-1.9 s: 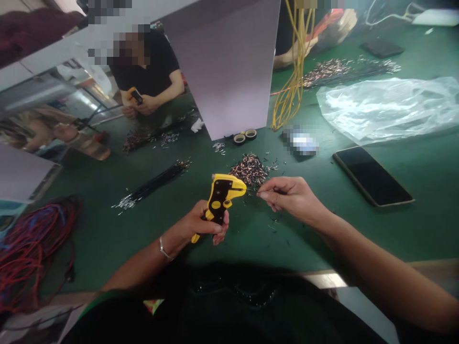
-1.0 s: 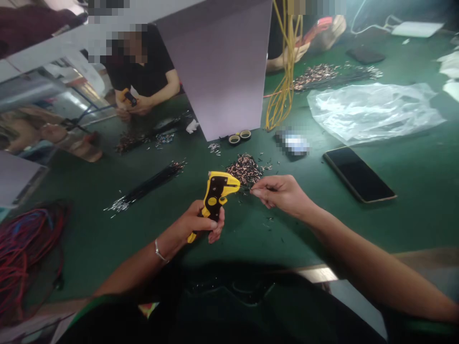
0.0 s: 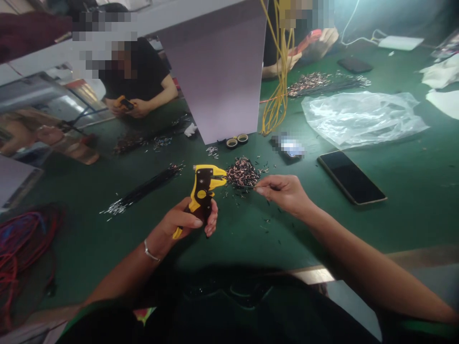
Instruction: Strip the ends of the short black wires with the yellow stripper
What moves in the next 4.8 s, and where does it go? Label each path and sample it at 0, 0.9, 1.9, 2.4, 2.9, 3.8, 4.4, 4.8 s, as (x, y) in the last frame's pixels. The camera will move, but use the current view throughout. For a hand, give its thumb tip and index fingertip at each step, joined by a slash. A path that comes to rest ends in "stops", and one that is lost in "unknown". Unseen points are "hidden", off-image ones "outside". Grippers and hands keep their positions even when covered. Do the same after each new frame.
yellow and black wire stripper: (202, 194) (211, 200) (212, 203) (211, 203) (214, 204) (200, 196) (205, 197) (210, 199)
left hand: (199, 227)/(216, 211) (203, 232)/(224, 220) (210, 234)/(224, 224) (215, 233)/(222, 224) (216, 232)/(219, 226) (201, 227)/(213, 213) (202, 227)/(220, 215) (204, 231)/(223, 220)
right hand: (258, 190)/(257, 194) (255, 191)/(253, 195) (253, 194)/(249, 196) (253, 193)/(249, 196) (251, 195)/(248, 198) (257, 188)/(255, 191) stops

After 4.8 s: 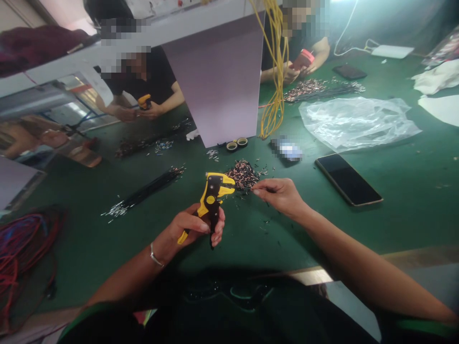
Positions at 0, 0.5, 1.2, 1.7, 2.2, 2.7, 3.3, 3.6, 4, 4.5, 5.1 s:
left hand: (205, 231)/(223, 220) (208, 234)/(226, 223) (213, 234)/(223, 225) (217, 234)/(220, 228) (210, 236)/(225, 224) (207, 233)/(224, 221) (210, 235)/(225, 224) (211, 235)/(223, 225) (215, 233)/(221, 224) (216, 227)/(216, 223) (208, 229)/(221, 217)

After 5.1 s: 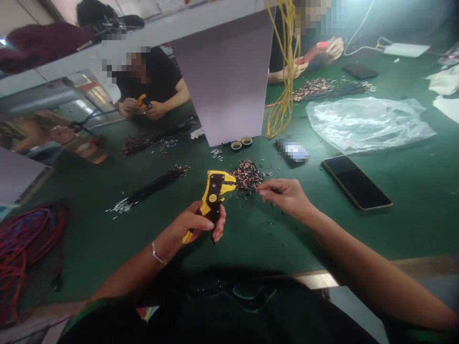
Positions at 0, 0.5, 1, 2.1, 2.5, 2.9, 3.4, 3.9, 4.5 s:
yellow and black wire stripper: (213, 198) (212, 198) (216, 202) (213, 201) (216, 204) (218, 206) stops
short black wire: (255, 189) (255, 189) (252, 191) (250, 199) (248, 203) (247, 205) stops
left hand: (211, 229)/(223, 217) (207, 228)/(224, 216) (207, 233)/(228, 222) (211, 232)/(225, 216) (217, 233)/(228, 216) (220, 235)/(229, 218) (221, 236)/(229, 219) (225, 235)/(230, 221) (228, 232)/(226, 225)
right hand: (259, 192)/(255, 193) (259, 191)/(256, 192) (258, 193)/(254, 195) (254, 201)/(254, 206) (252, 204)/(255, 210) (251, 206)/(255, 212) stops

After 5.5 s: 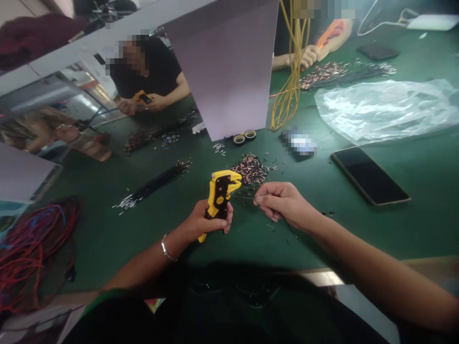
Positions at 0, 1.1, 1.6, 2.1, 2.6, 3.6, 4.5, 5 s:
yellow and black wire stripper: (219, 200) (226, 205) (224, 206) (226, 207) (221, 200) (225, 206) stops
short black wire: (252, 199) (267, 217) (270, 221) (270, 223) (248, 208) (255, 195) stops
left hand: (231, 225)/(234, 212) (236, 230)/(238, 216) (236, 228)/(234, 220) (239, 230)/(232, 225) (237, 223)/(235, 212) (224, 238)/(238, 226) (230, 238)/(235, 229) (232, 237)/(233, 229)
right hand: (258, 202)/(260, 206) (254, 210)/(255, 212) (252, 214)/(254, 217) (249, 214)/(253, 218) (247, 212)/(251, 215) (255, 197)/(254, 199) stops

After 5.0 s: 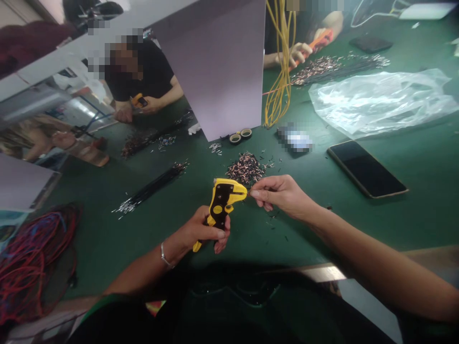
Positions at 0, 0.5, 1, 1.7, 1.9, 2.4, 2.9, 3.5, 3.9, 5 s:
yellow and black wire stripper: (218, 208) (218, 207) (218, 208) (217, 205) (220, 205) (214, 192) (216, 192) (218, 200) stops
left hand: (227, 237)/(228, 229) (227, 235)/(229, 229) (228, 233)/(229, 227) (226, 231)/(230, 223) (226, 234)/(235, 220) (214, 221)/(231, 200) (206, 233)/(230, 197) (208, 244)/(234, 211) (211, 243)/(233, 214) (215, 244)/(228, 222)
right hand: (249, 195)/(251, 197) (249, 194)/(251, 197) (250, 193)/(251, 195) (249, 192)/(250, 194) (251, 191)/(252, 194) (252, 188)/(254, 194) (256, 187)/(253, 188) (257, 190)/(255, 191) (254, 191)/(252, 193) (255, 192)/(251, 195)

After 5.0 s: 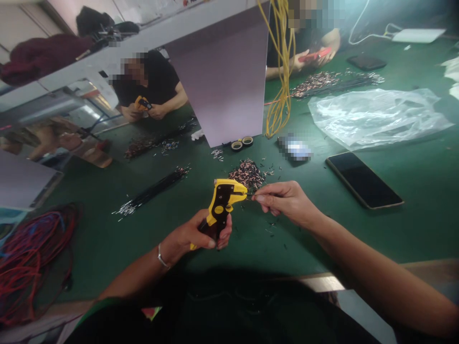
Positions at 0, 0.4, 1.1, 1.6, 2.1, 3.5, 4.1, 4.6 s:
yellow and black wire stripper: (219, 209) (220, 210) (215, 204) (213, 201) (218, 207) (219, 211) (206, 196) (215, 197)
left hand: (215, 249)/(229, 228) (227, 239)/(227, 230) (217, 242)/(230, 217) (215, 237)/(227, 214) (214, 245)/(231, 222) (228, 243)/(225, 236) (226, 218)/(220, 213) (235, 219)/(230, 208)
right hand: (256, 199)/(252, 201) (254, 198)/(252, 200) (256, 196)/(255, 198) (257, 194)/(256, 196) (257, 196)/(256, 199) (255, 199)/(252, 197) (216, 254)/(217, 231) (202, 254)/(208, 208)

